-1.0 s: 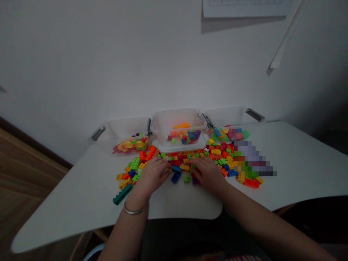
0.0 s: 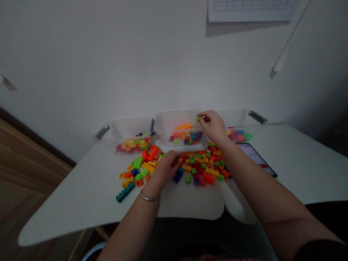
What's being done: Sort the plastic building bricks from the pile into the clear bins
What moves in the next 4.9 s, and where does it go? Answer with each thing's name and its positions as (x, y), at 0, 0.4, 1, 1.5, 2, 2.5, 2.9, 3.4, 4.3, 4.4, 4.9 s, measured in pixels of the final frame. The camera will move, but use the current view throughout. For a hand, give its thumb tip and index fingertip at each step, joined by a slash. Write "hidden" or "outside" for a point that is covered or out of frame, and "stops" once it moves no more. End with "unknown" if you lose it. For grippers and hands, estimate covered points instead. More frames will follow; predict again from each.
flat yellow plastic piece: hidden hidden hidden hidden (220, 128) (227, 133) (229, 134) (232, 135) stops
right hand: (199, 119)/(197, 117) (193, 124)/(193, 129) (189, 156)/(185, 154) (184, 164)/(182, 162) (218, 129)/(217, 127) (232, 126)/(231, 128) (231, 126)/(229, 127) (214, 150)/(216, 148) (202, 157)/(201, 157) (199, 160)/(197, 159) (197, 158)/(196, 153)

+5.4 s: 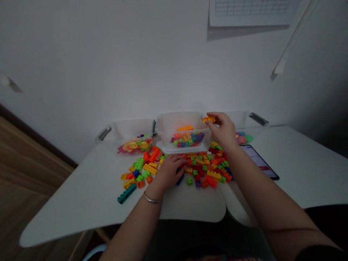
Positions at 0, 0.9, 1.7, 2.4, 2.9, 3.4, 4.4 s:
yellow-orange studded brick: (209, 120) (187, 140) stops
small orange brick: hidden hidden (192, 159) (207, 118) hidden hidden hidden
left hand: (184, 167)/(189, 163) (185, 167)/(189, 164) (182, 165)/(186, 163) (176, 161)/(179, 157) (178, 163)/(181, 161) (184, 167)/(187, 166) (183, 167)/(185, 167)
right hand: (207, 121)/(205, 115) (195, 131)/(192, 132) (193, 161)/(191, 159) (209, 119)/(206, 118) (193, 126)/(194, 133) (196, 152)/(195, 153) (200, 159)/(197, 159)

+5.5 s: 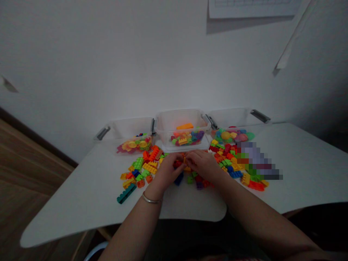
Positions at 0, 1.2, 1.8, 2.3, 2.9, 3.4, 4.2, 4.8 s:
long yellow brick: (186, 157) (192, 123) (182, 141) stops
left hand: (184, 164)/(184, 160) (176, 161)/(178, 162) (176, 162)/(179, 162) (178, 162)/(180, 162) (181, 166)/(184, 165) (181, 166)/(184, 164) (181, 165)/(183, 161) (179, 159)/(181, 153)
right hand: (187, 159)/(186, 161) (198, 123)/(195, 119) (189, 130)/(192, 134) (191, 158)/(188, 157) (194, 158)/(188, 155) (192, 161)/(191, 156) (193, 155)/(187, 153) (186, 158)/(183, 154)

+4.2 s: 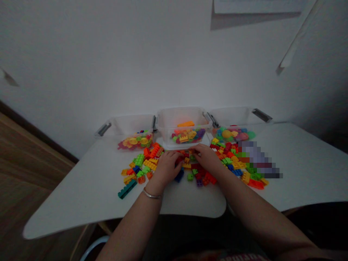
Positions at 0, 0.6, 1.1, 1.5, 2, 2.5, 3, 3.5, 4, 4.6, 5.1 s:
short yellow brick: hidden (185, 153) (196, 128) (191, 134) (191, 134) (191, 134) (191, 134) (191, 134) hidden hidden hidden
small light green brick: hidden hidden (196, 159) (196, 159) (196, 159) (196, 159) (195, 157) (195, 144) (198, 127) hidden hidden
left hand: (181, 162)/(183, 158) (180, 156)/(182, 150) (178, 156)/(181, 151) (177, 159)/(181, 158) (178, 159)/(182, 159) (180, 160)/(183, 160) (181, 162)/(184, 162) (181, 161)/(184, 162) (180, 161)/(182, 161) (180, 161)/(183, 162) (178, 158)/(181, 160)
right hand: (194, 153)/(188, 151) (187, 155)/(184, 151) (199, 130)/(198, 127) (198, 123)/(197, 126) (195, 127)/(192, 123) (190, 157)/(187, 155) (192, 159)/(192, 157) (197, 146)/(193, 142) (201, 123)/(198, 125) (199, 126)/(195, 127) (190, 156)/(187, 155)

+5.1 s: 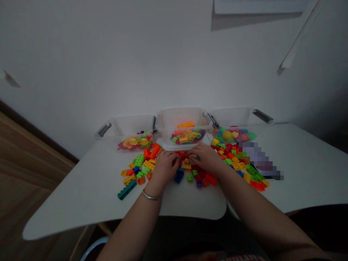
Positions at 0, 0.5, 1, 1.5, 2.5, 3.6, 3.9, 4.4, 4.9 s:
small yellow brick: (186, 161) (189, 159) (191, 158) (195, 144) hidden hidden hidden hidden hidden
small red brick: hidden hidden hidden (192, 157) (192, 157) (192, 157) (192, 157) (192, 149) (196, 121)
right hand: (190, 157)/(187, 156) (189, 162)/(182, 163) (192, 158)/(185, 157) (195, 145)/(192, 136) (199, 125)/(200, 129) (195, 157)/(187, 157) (192, 159)/(188, 157) (191, 149)/(189, 148) (196, 121)/(194, 121)

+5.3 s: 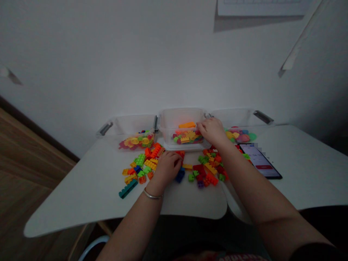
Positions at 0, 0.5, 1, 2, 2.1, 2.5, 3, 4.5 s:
narrow yellow brick: (188, 167) (188, 167) (186, 165) (189, 120) (185, 126) hidden hidden hidden
dark red brick: (198, 168) (198, 168) (198, 168) (198, 168) (198, 168) (198, 168) (198, 168) (200, 149)
right hand: (197, 124)/(199, 130) (191, 146)/(188, 148) (189, 166)/(186, 164) (192, 121)/(188, 120) (189, 124)/(186, 126) (185, 128)/(189, 133) (202, 131)/(197, 133) (198, 146)/(201, 147)

